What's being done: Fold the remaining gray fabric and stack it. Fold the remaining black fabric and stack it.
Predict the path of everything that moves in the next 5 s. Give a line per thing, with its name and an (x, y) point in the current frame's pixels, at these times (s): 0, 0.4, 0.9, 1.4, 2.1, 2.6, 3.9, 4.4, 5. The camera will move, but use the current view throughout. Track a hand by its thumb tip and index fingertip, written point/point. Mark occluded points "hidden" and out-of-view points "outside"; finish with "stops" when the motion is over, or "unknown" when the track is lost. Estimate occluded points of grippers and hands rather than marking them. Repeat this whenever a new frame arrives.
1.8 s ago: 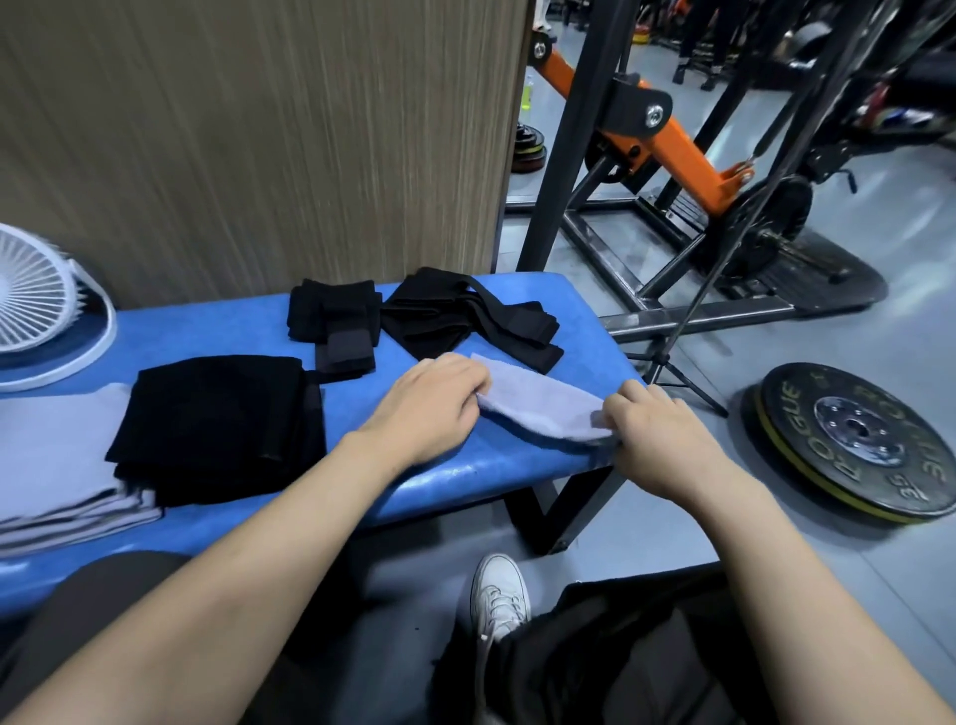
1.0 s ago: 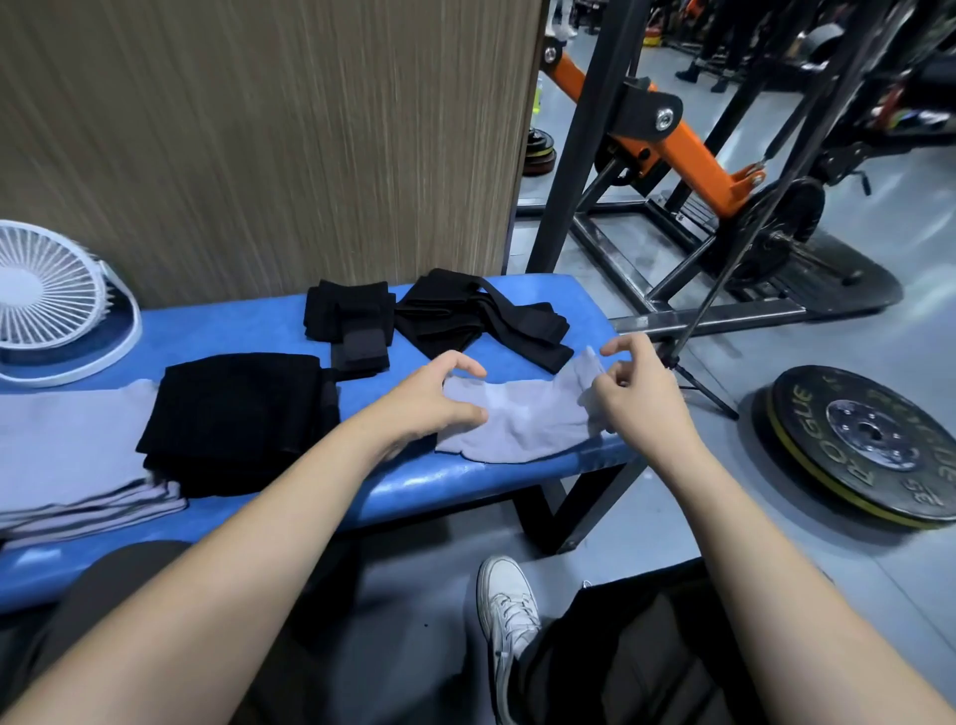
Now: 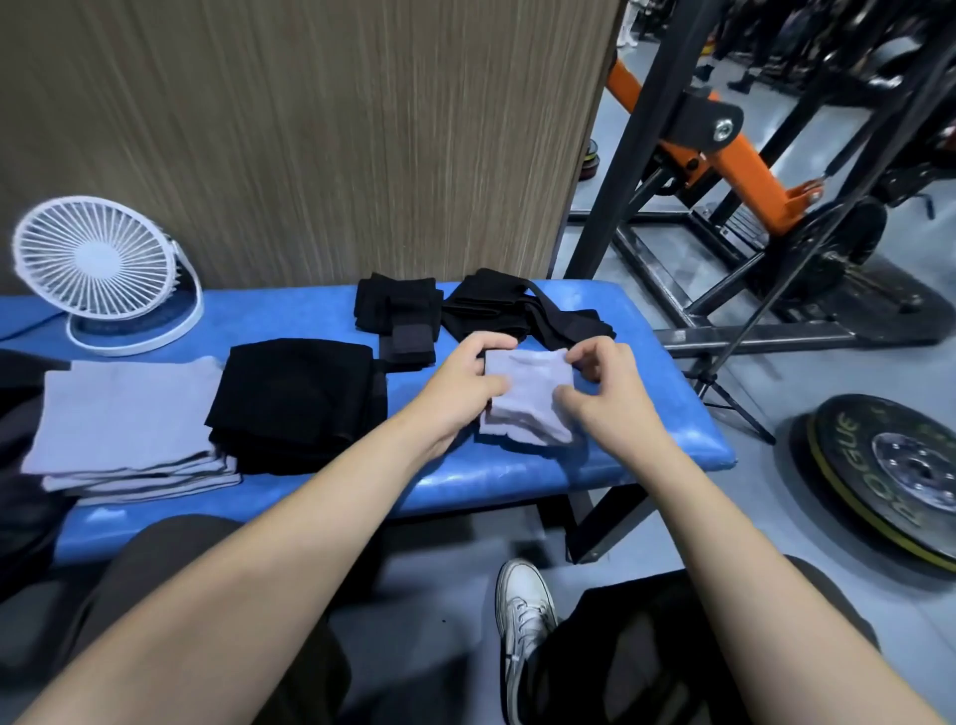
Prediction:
gray fabric sleeve: (527, 395) (478, 343) (211, 323) (138, 414) (125, 427) (109, 419) stops
black wrist wrap with strap: (511, 299) (511, 299) (511, 299) (511, 299) (511, 299) (511, 299) (511, 299) (517, 294) (515, 320)
left hand: (502, 387)/(515, 347) (450, 341)/(442, 336) (138, 344)/(147, 311) (96, 441)/(103, 395) (67, 434)/(100, 388) (274, 355)/(288, 340) (502, 329)/(502, 298) (518, 342)/(515, 309) (521, 343)/(534, 347)
right hand: (565, 392)/(569, 365) (508, 350)/(499, 305) (265, 323)/(194, 240) (160, 399)/(162, 375) (117, 454)/(133, 398) (318, 380)/(325, 339) (540, 301)/(554, 284) (525, 304)/(542, 272) (544, 343)/(529, 323)

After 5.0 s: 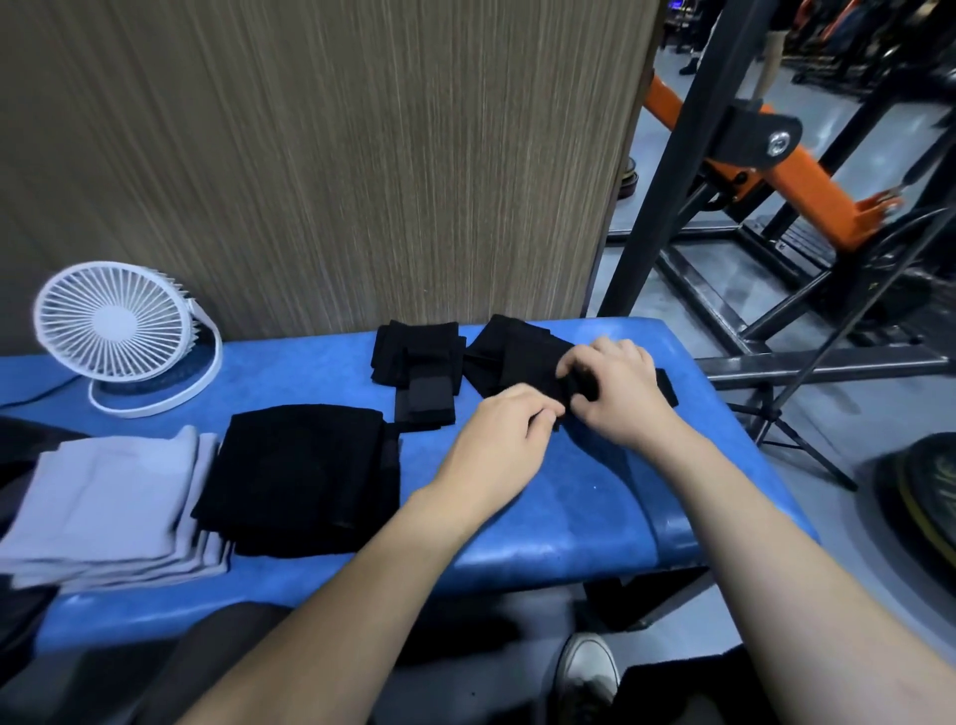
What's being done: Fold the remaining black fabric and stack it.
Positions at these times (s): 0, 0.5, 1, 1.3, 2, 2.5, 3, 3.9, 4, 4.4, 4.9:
black wrist wrap with strap: (544, 374) (538, 476) (525, 500) (514, 502) (554, 500) (540, 486) (553, 479) (553, 507) (539, 508) (494, 492) (440, 486)
left hand: (549, 405)/(565, 408) (532, 472)/(497, 416) (495, 475)/(487, 448) (506, 444)/(497, 402) (544, 492)/(509, 427) (531, 483)/(522, 429) (551, 438)/(539, 399) (544, 472)/(546, 462) (529, 467)/(532, 456) (467, 464)/(472, 435) (462, 425)/(466, 408)
right hand: (578, 398)/(560, 375) (567, 505)/(555, 486) (571, 518)/(567, 480) (553, 524)/(535, 495) (573, 515)/(564, 484) (550, 510)/(546, 481) (565, 490)/(553, 454) (557, 492)/(547, 462) (543, 493)/(535, 463) (486, 491)/(486, 453) (524, 409)/(509, 407)

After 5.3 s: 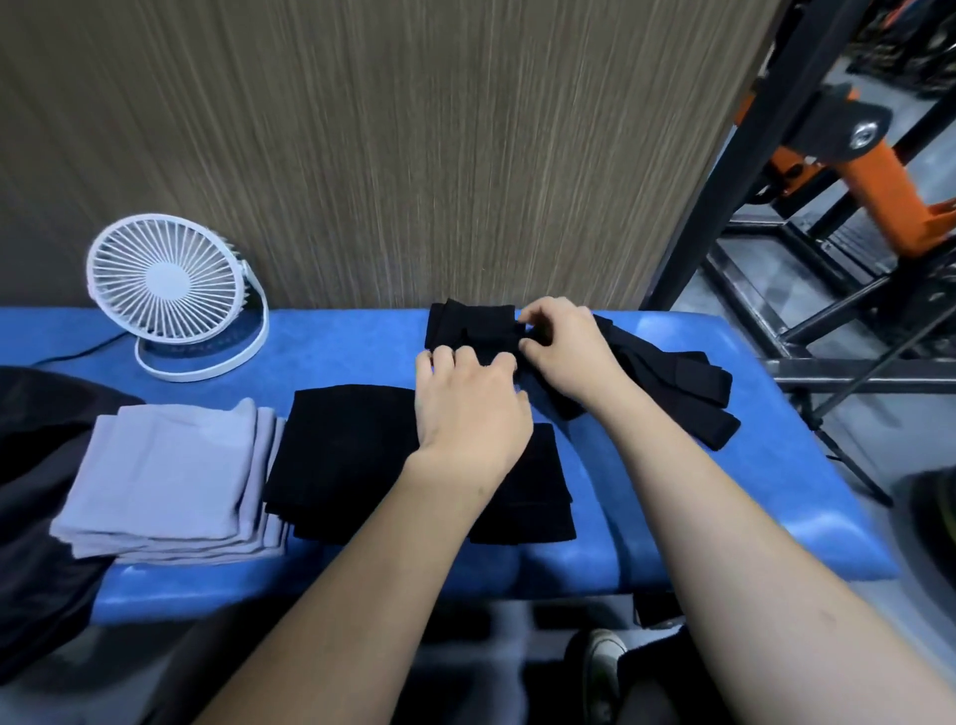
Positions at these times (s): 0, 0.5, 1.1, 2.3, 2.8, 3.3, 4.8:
black wrist wrap with strap: (482, 329) (475, 331) (516, 320) (743, 492) (685, 503) (695, 502) (649, 468)
left hand: (520, 379)/(508, 364) (506, 386)/(483, 390) (502, 336)/(500, 298) (630, 497)/(646, 478) (625, 487)/(644, 460) (622, 486)/(642, 457) (645, 456)/(660, 412)
right hand: (525, 342)/(519, 324) (510, 334)/(503, 310) (556, 321)/(548, 309) (814, 491)/(835, 479) (704, 511)/(703, 497) (730, 478)/(762, 461) (695, 462)/(702, 418)

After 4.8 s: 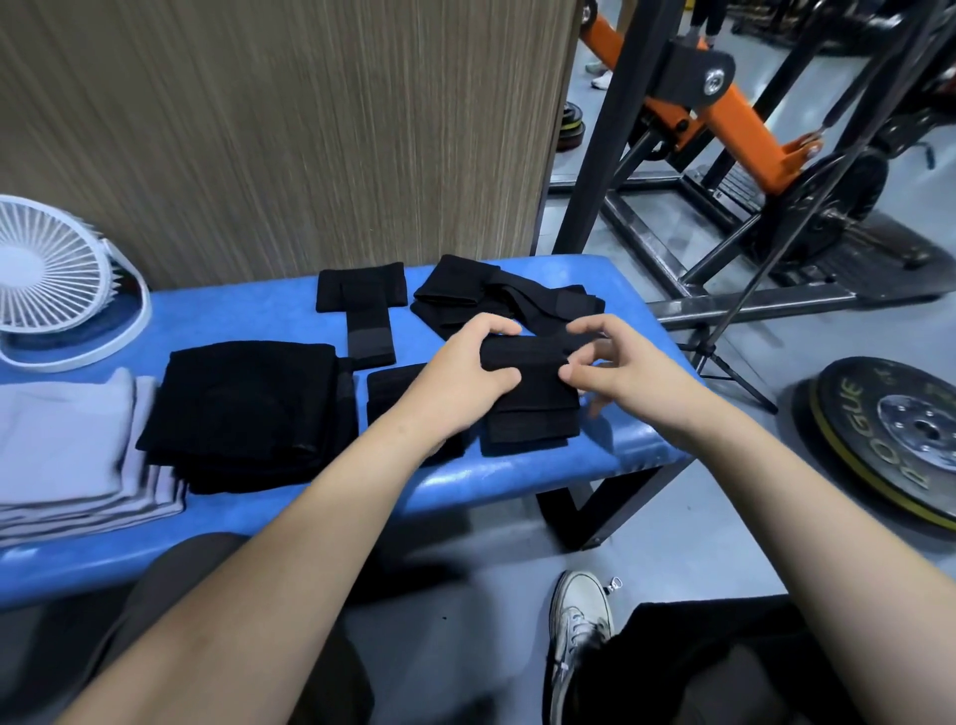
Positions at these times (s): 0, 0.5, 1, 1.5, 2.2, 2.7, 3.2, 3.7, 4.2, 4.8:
black wrist wrap with strap: (529, 386) (442, 376) (435, 398) (444, 412) (409, 412) stops
black wrist wrap with strap: (364, 300) (364, 300) (364, 300) (364, 300) (362, 292) (350, 218) (521, 256) (620, 364) (626, 405) (575, 422)
left hand: (516, 371)/(524, 330) (414, 356)/(419, 316) (400, 399)/(409, 364) (434, 378)/(433, 366) (394, 344)/(371, 340) (381, 281)/(344, 267) (436, 317)/(439, 297) (506, 406)/(526, 367) (533, 461)/(540, 408) (526, 457)/(530, 415)
right hand: (560, 370)/(566, 334) (462, 369)/(464, 329) (444, 396)/(441, 360) (455, 344)/(447, 335) (365, 282)/(379, 259) (382, 220)/(378, 216) (580, 247)/(579, 239) (692, 369)/(690, 361) (697, 382)/(696, 381) (585, 413)/(592, 402)

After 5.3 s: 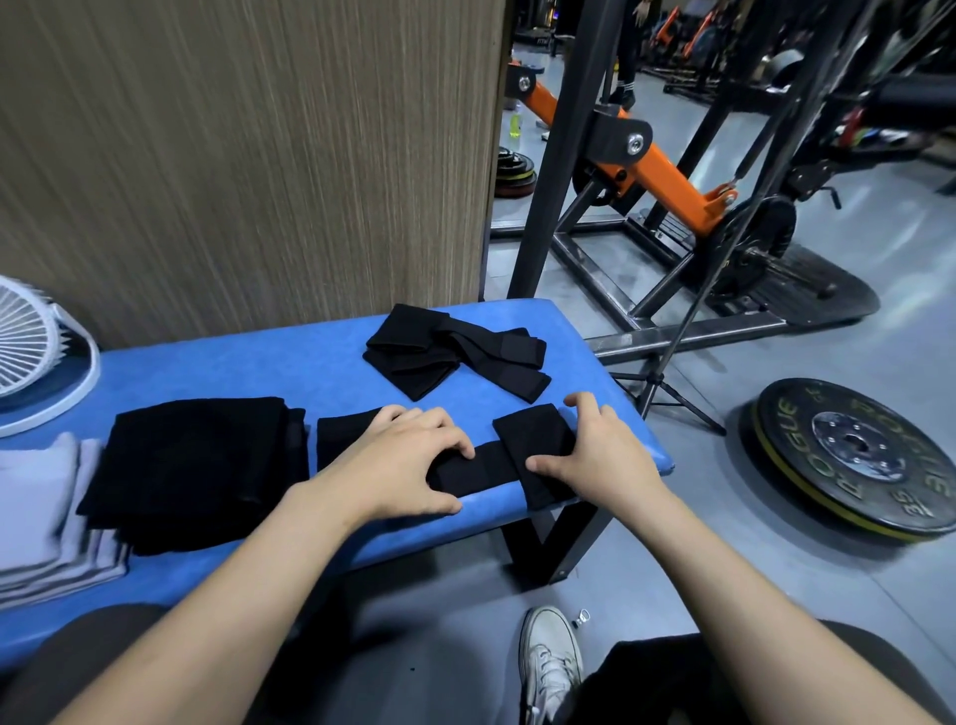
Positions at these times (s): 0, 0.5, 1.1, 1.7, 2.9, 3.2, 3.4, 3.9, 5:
black wrist wrap with strap: (520, 456) (524, 454) (475, 467) (466, 424) (364, 460) stops
black wrist wrap with strap: (442, 332) (442, 332) (442, 332) (442, 332) (442, 332) (442, 332) (442, 332) (456, 336) (534, 405)
left hand: (467, 499)/(475, 450) (468, 496)/(461, 443) (452, 430)/(458, 406) (471, 412)/(456, 365) (364, 428)/(363, 402) (374, 392)/(378, 384) (382, 359)/(385, 352) (422, 330)/(385, 312) (489, 415)/(485, 409)
right hand: (528, 460)/(571, 402) (529, 425)/(544, 425) (504, 448)/(518, 429) (499, 417)/(500, 367) (377, 443)/(377, 423) (417, 413)/(421, 408) (493, 366)/(496, 366) (517, 351)/(534, 340) (638, 362)/(643, 358)

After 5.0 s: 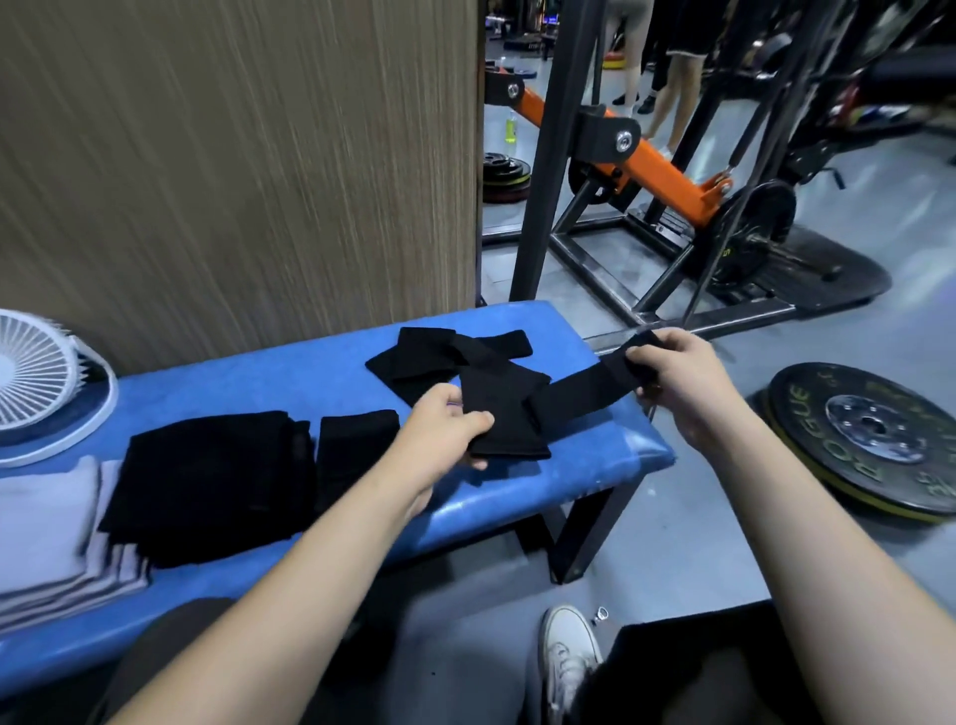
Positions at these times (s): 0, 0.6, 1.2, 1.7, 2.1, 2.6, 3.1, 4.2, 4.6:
black wrist wrap with strap: (530, 404) (526, 421) (522, 434) (508, 445) (492, 411) (389, 434) (382, 454) (385, 469) (385, 469)
black wrist wrap with strap: (448, 348) (448, 348) (448, 348) (448, 348) (448, 348) (448, 348) (448, 348) (462, 345) (501, 369)
left hand: (487, 416)/(482, 410) (504, 412)/(496, 394) (503, 438)/(466, 392) (480, 416)/(476, 395) (462, 400)/(462, 365) (343, 419)/(347, 397) (336, 433)/(349, 416) (430, 344)/(419, 340) (462, 376)/(447, 373)
right hand: (631, 355)/(636, 351) (555, 392)/(565, 388) (569, 393)/(578, 394) (507, 410)/(506, 419) (525, 384)/(531, 382) (392, 422)/(412, 409) (376, 439)/(400, 426) (526, 377)/(537, 359) (607, 353)/(616, 345)

